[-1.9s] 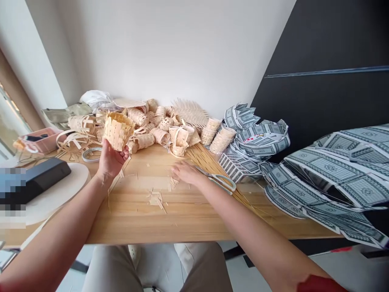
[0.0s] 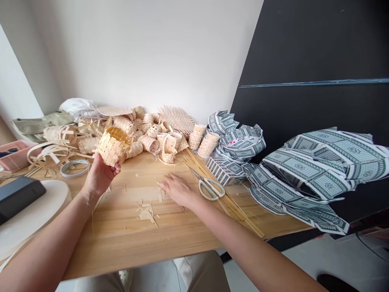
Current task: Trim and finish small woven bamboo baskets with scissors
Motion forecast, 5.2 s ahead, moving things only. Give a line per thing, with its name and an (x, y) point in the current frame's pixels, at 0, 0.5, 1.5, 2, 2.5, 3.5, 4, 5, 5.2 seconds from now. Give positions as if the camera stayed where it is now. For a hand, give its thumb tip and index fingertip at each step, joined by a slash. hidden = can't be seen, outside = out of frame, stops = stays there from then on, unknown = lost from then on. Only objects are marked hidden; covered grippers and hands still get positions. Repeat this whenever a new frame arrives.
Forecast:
small woven bamboo basket: (114, 146) (113, 146) (108, 143) (91, 123) hidden hidden hidden hidden hidden
left hand: (99, 150)/(112, 146) (98, 150)/(111, 146) (90, 151)/(109, 148) (70, 135)/(98, 131) unknown
right hand: (162, 182)/(164, 178) (169, 175)/(169, 173) (169, 208)/(172, 193) (150, 188)/(153, 179) outside (99, 228)/(99, 218) (93, 257)/(94, 234) outside (84, 233)/(85, 221)

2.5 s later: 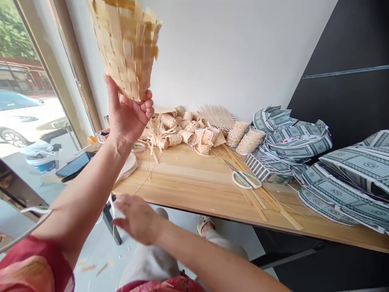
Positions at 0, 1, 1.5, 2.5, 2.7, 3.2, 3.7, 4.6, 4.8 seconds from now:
small woven bamboo basket: (126, 47) (94, 68) (91, 66) (110, 69) (119, 77) (113, 78) (102, 79) (138, 92) (175, 105)
left hand: (101, 77)/(140, 83) (73, 93)/(112, 96) (68, 91)/(112, 99) (89, 92)/(127, 100) (94, 92)/(131, 103) (90, 92)/(125, 100) (79, 90)/(118, 101) (118, 101)/(146, 104) (157, 112)/(175, 115)
right hand: (116, 219)/(118, 204) (156, 178)/(154, 175) (154, 189)/(153, 181) (127, 206)/(126, 198) (150, 176)/(148, 174) (110, 242)/(103, 210) (118, 208)/(113, 212) unknown

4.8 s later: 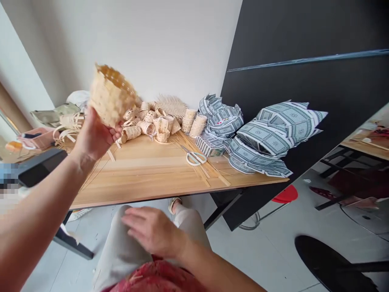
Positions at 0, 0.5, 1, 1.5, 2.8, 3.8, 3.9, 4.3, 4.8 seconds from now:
small woven bamboo basket: (112, 96) (159, 141) (164, 136) (155, 143) (159, 150) (160, 152) stops
left hand: (91, 104)/(116, 107) (153, 149)/(155, 142) (157, 143)/(148, 132) (156, 152)/(147, 133) (158, 156)/(152, 141) (158, 159)/(155, 144) stops
right hand: (128, 234)/(121, 227) (162, 152)/(165, 141) (163, 142)/(167, 133) (153, 153)/(159, 142) (168, 142)/(164, 138) (170, 143)/(165, 144) stops

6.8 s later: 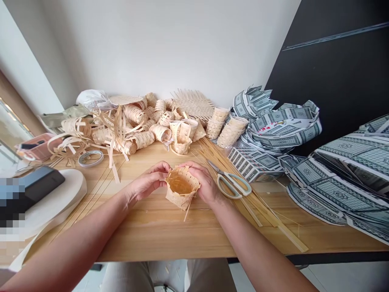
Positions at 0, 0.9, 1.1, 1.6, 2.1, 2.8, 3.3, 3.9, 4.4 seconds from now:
small woven bamboo basket: (182, 187) (185, 187) (186, 187) (189, 191) (192, 191) (190, 190) (193, 192) (199, 193) (187, 185)
left hand: (169, 177)/(169, 172) (172, 179)/(180, 165) (172, 180)/(179, 168) (177, 184)/(185, 174) (178, 184)/(186, 175) (177, 183)/(186, 173) (178, 181)/(178, 162) (206, 207)/(188, 165) (195, 198)/(176, 163)
right hand: (188, 168)/(180, 170) (203, 177)/(200, 175) (203, 178)/(198, 175) (208, 178)/(201, 178) (211, 178)/(200, 179) (210, 178)/(200, 178) (206, 208)/(201, 179) (222, 190)/(209, 177) (210, 194)/(200, 185)

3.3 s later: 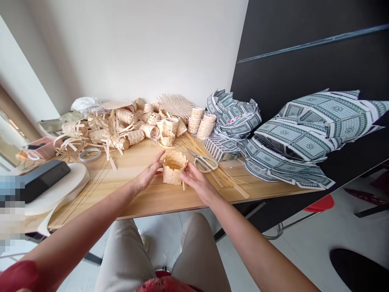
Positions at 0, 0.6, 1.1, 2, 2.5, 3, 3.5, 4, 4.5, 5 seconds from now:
small woven bamboo basket: (174, 167) (176, 164) (168, 160) (171, 169) (171, 169) (171, 168) (175, 173) (176, 173) (176, 173) (170, 168)
left hand: (163, 161)/(163, 150) (179, 170)/(169, 148) (175, 170)/(160, 148) (166, 177)/(165, 169) (165, 178)/(167, 170) (171, 179)/(165, 151) (174, 181)/(169, 160) (172, 178)/(170, 160) (175, 180)/(171, 155) (177, 170)/(167, 154)
right hand: (180, 173)/(178, 157) (188, 158)/(183, 154) (181, 162)/(175, 157) (175, 170)/(170, 174) (176, 170)/(171, 175) (180, 172)/(177, 174) (177, 157)/(172, 158) (179, 156)/(172, 158) (178, 156)/(172, 156) (182, 163)/(177, 164)

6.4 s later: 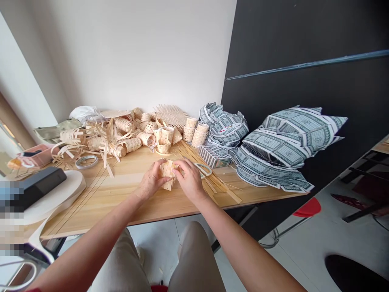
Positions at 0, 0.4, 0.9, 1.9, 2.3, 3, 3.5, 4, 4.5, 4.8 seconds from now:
small woven bamboo basket: (168, 174) (156, 168) (153, 169) (154, 173) (143, 178) (143, 178) (145, 159) (142, 142) (133, 136) (132, 140)
long flat bamboo strip: (219, 181) (219, 181) (216, 175) (195, 162) (153, 191) (194, 203) (169, 200) (162, 180) (163, 161) (162, 141)
left hand: (168, 177)/(165, 161) (157, 172)/(149, 153) (154, 174)/(149, 158) (147, 180)/(150, 161) (144, 153)/(149, 156) (143, 186)/(139, 170) (153, 164)/(149, 153) (144, 152)/(138, 141) (137, 144)/(129, 139) (132, 148)/(125, 143)
right hand: (174, 168)/(169, 165) (223, 182)/(220, 184) (230, 183)/(227, 187) (216, 185)/(218, 190) (207, 198)/(206, 205) (181, 170)/(176, 166) (162, 165)/(159, 161) (157, 155)/(155, 149) (158, 141)/(157, 139) (160, 129)/(158, 136)

